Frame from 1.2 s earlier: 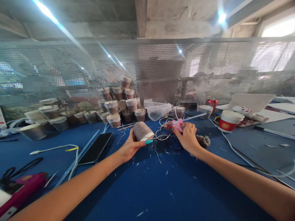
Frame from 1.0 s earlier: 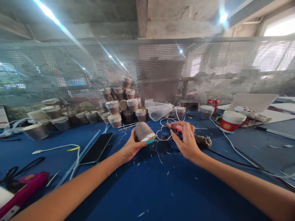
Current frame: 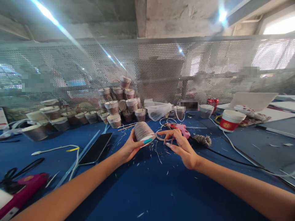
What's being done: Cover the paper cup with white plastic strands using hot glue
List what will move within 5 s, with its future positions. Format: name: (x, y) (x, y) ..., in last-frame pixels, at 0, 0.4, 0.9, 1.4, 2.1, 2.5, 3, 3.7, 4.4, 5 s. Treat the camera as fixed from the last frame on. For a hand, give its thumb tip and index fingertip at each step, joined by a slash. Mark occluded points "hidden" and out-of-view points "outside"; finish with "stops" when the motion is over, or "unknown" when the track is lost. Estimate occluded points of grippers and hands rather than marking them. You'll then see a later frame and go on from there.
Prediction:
left hand: (148, 142)/(142, 126) (145, 143)/(141, 126) (148, 145)/(144, 127) (147, 145)/(144, 127) (147, 147)/(143, 127) (149, 147)/(144, 128) (149, 149)/(142, 127) (144, 144)/(145, 130) (142, 142)/(143, 129) (143, 146)/(139, 127)
right hand: (170, 144)/(167, 143) (171, 132)/(172, 135) (167, 145)/(160, 145) (172, 132)/(169, 138) (169, 143)/(166, 149) (168, 147)/(168, 151) (163, 151)/(164, 155) (166, 143)/(167, 149) (169, 136)/(170, 142) (176, 131)/(185, 126)

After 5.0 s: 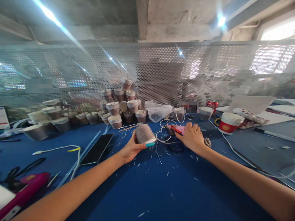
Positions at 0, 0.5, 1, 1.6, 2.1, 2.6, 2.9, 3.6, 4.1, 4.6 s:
pink hot glue gun: (179, 130) (183, 128) (180, 121) (173, 125) (171, 127) (169, 128) (169, 127) (171, 126) (173, 126) (174, 126)
left hand: (148, 146)/(143, 128) (149, 146)/(144, 129) (146, 140)/(140, 129) (147, 144)/(140, 129) stops
right hand: (177, 132)/(186, 128) (180, 130)/(187, 130) (178, 126)/(182, 124) (171, 133)/(177, 130) (171, 135)/(175, 131) (171, 136)/(173, 132) (172, 135)/(172, 131) (175, 134)/(174, 129) stops

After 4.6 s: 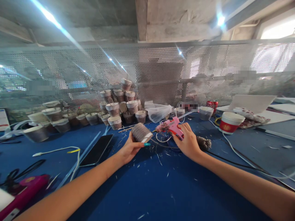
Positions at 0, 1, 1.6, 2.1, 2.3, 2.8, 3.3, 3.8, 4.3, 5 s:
twine-wrapped paper cup: (142, 133) (145, 135) stops
pink hot glue gun: (171, 126) (176, 132) stops
left hand: (145, 145)/(140, 129) (148, 145)/(142, 129) (147, 146)/(143, 129) (147, 145)/(144, 129) stops
right hand: (175, 133)/(175, 129) (167, 148)/(159, 148) (172, 142)/(169, 140) (172, 147)/(170, 135) (168, 158)/(163, 149) (170, 153)/(167, 142) (168, 153)/(166, 143) (169, 150)/(168, 141) (168, 148)/(169, 141) (167, 145)/(166, 138)

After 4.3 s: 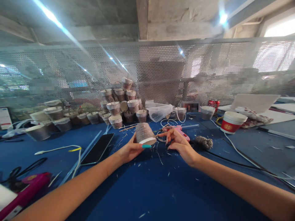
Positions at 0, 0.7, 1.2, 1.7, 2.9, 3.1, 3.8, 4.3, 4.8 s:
twine-wrapped paper cup: (145, 134) (147, 135) (150, 136) (150, 137) (151, 136) (150, 138) (142, 132) stops
pink hot glue gun: (179, 131) (179, 131) (179, 131) (179, 131) (179, 131) (179, 131) (179, 131) (177, 125) (167, 127)
left hand: (144, 147)/(146, 130) (145, 147)/(147, 129) (144, 147)/(147, 128) (143, 149)/(149, 129) (148, 150)/(148, 127) (148, 149)/(149, 130) (149, 144)/(138, 126) (149, 145)/(140, 126) (147, 143)/(139, 128)
right hand: (170, 148)/(170, 140) (169, 144)/(168, 137) (164, 139)/(164, 149) (163, 139)/(167, 149) (164, 152)/(163, 135) (164, 150)/(160, 140) (174, 135)/(183, 131) (178, 130)/(182, 132) (171, 136)/(173, 129)

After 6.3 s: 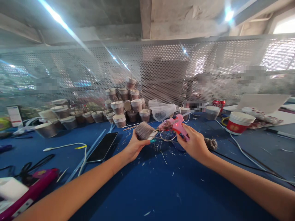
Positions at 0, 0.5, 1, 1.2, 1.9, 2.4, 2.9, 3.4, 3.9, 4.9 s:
twine-wrapped paper cup: (145, 131) (145, 131) (147, 132) (147, 132) (144, 132) (138, 135) (141, 132) (142, 131) (146, 131) (148, 133)
pink hot glue gun: (175, 125) (175, 125) (176, 129) (178, 127) (178, 132) stops
left hand: (153, 142)/(143, 127) (152, 142)/(143, 127) (153, 142)/(143, 127) (152, 143)/(144, 127) (149, 142)/(141, 127) (142, 144)/(136, 130) (146, 140)/(138, 127) (147, 138)/(139, 125) (148, 139)/(144, 126) (150, 141)/(146, 127)

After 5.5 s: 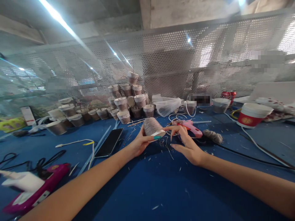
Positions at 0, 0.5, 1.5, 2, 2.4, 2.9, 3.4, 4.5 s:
pink hot glue gun: (190, 127) (190, 127) (190, 127) (190, 127) (188, 125) (188, 116) (183, 118) (181, 119)
left hand: (156, 138)/(151, 122) (156, 140)/(151, 122) (157, 137)/(150, 123) (152, 132)/(148, 121) (153, 133)/(153, 123) (154, 137)/(150, 121) stops
right hand: (174, 144)/(173, 140) (177, 150)/(173, 148) (178, 145)/(175, 142) (183, 131)/(187, 129) (185, 129)/(196, 122) (187, 123)/(193, 121) (184, 126)/(187, 120) (185, 126)/(184, 119)

